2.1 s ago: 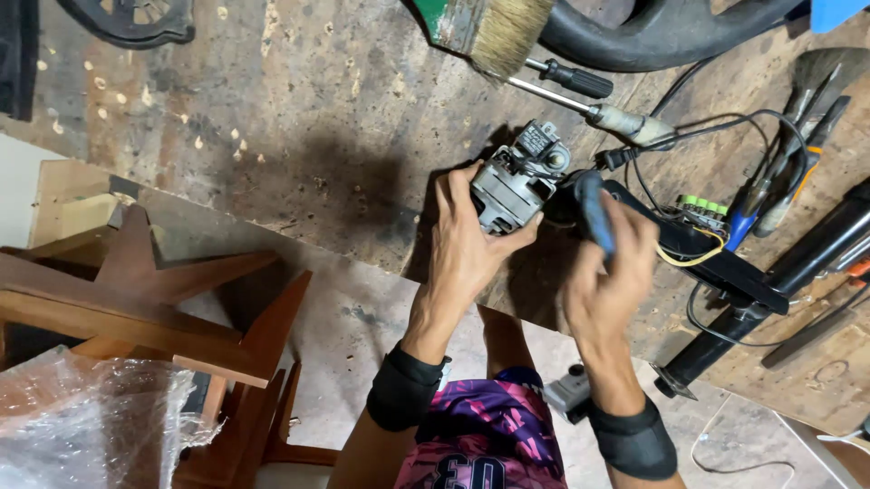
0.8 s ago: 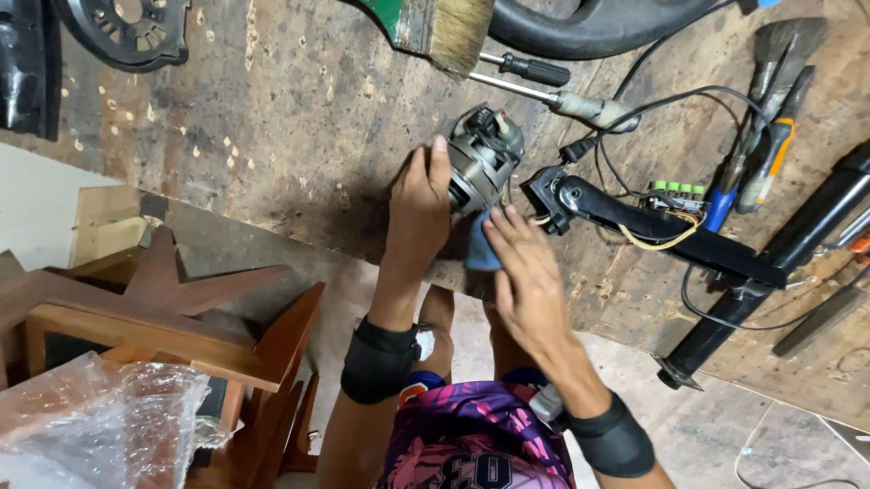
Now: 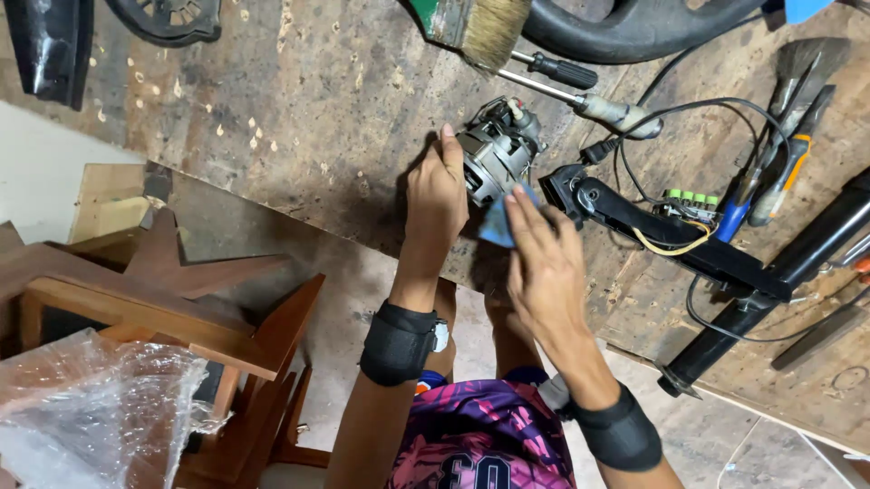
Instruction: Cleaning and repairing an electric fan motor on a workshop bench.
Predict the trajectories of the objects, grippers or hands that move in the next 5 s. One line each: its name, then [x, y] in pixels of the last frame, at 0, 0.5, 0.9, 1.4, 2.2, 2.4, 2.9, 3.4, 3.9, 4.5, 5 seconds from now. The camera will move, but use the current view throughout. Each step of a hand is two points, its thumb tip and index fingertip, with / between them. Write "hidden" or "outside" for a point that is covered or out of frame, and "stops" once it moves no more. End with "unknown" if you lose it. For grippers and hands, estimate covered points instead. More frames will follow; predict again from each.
silver electric fan motor: [496, 152] [504, 150] [514, 159] [510, 166] [512, 197] [515, 199] [512, 217] [512, 212] [519, 204] [527, 201] [539, 183]
blue sanding sponge: [506, 219] [553, 220] [539, 230] [540, 238] [541, 272] [541, 275] [540, 288] [602, 240] [542, 232] [570, 238] [534, 222]
left hand: [447, 132]/[457, 155] [454, 131]/[467, 155] [477, 151]/[468, 161] [474, 161]/[474, 174] [508, 221]/[470, 186] [513, 232]/[471, 192] [488, 269]/[460, 223] [508, 271]/[460, 197] [534, 245]/[486, 180] [536, 249]/[490, 174] [516, 240]/[507, 185]
right hand: [520, 252]/[512, 196] [526, 193]/[540, 183] [529, 198]/[534, 196] [532, 203]/[536, 200] [533, 240]/[541, 232] [538, 243]/[544, 236] [537, 260]/[543, 250] [594, 240]/[614, 234] [538, 245]/[548, 212] [576, 234]/[578, 216] [545, 248]/[544, 203]

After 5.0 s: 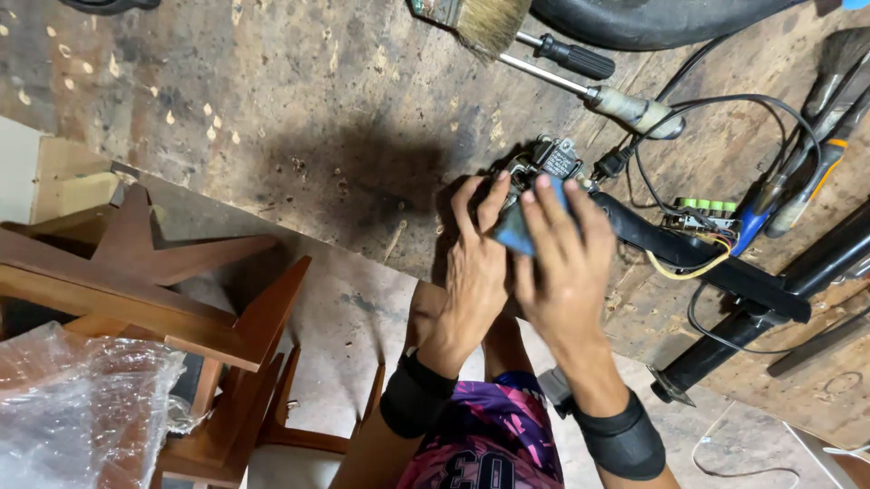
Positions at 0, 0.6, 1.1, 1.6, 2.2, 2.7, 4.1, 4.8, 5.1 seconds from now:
silver electric fan motor: [534, 174] [534, 194] [530, 194] [524, 191] [515, 180] [509, 181] [523, 180] [542, 184] [538, 186]
blue sanding sponge: [527, 217] [529, 266] [612, 197] [584, 210] [533, 243] [555, 247] [564, 212] [632, 225] [578, 216]
left hand: [509, 234]/[500, 176] [522, 232]/[496, 173] [544, 235]/[488, 168] [540, 232]/[481, 167] [498, 236]/[456, 192] [477, 249]/[467, 244] [554, 222]/[503, 233] [551, 224]/[548, 147] [550, 230]/[543, 136]
right hand: [538, 245]/[538, 198] [530, 279]/[524, 244] [616, 215]/[639, 167] [593, 240]/[592, 197] [536, 276]/[544, 227] [557, 276]/[567, 236] [581, 246]/[599, 197] [642, 238]/[705, 219] [598, 235]/[609, 213]

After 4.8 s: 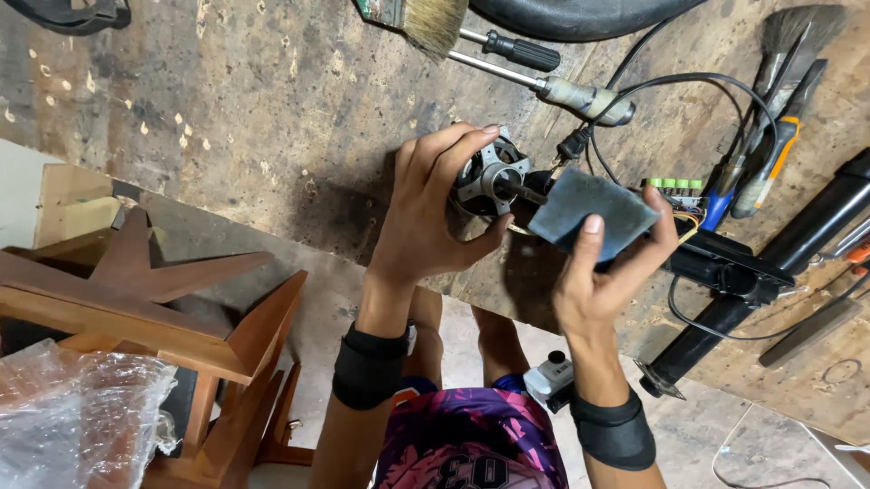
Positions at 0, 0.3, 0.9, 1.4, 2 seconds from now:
silver electric fan motor: [491, 174] [488, 177] [489, 172] [488, 155] [538, 129]
blue sanding sponge: [591, 215] [542, 210] [547, 186] [564, 158] [620, 148]
left hand: [507, 214]/[488, 136] [507, 220]/[485, 127] [502, 214]/[478, 115] [502, 190]/[479, 92] [547, 165]/[534, 101]
right hand: [595, 223]/[651, 201] [557, 225]/[563, 202] [539, 219]/[532, 183] [591, 223]/[584, 150] [533, 74]/[529, 23]

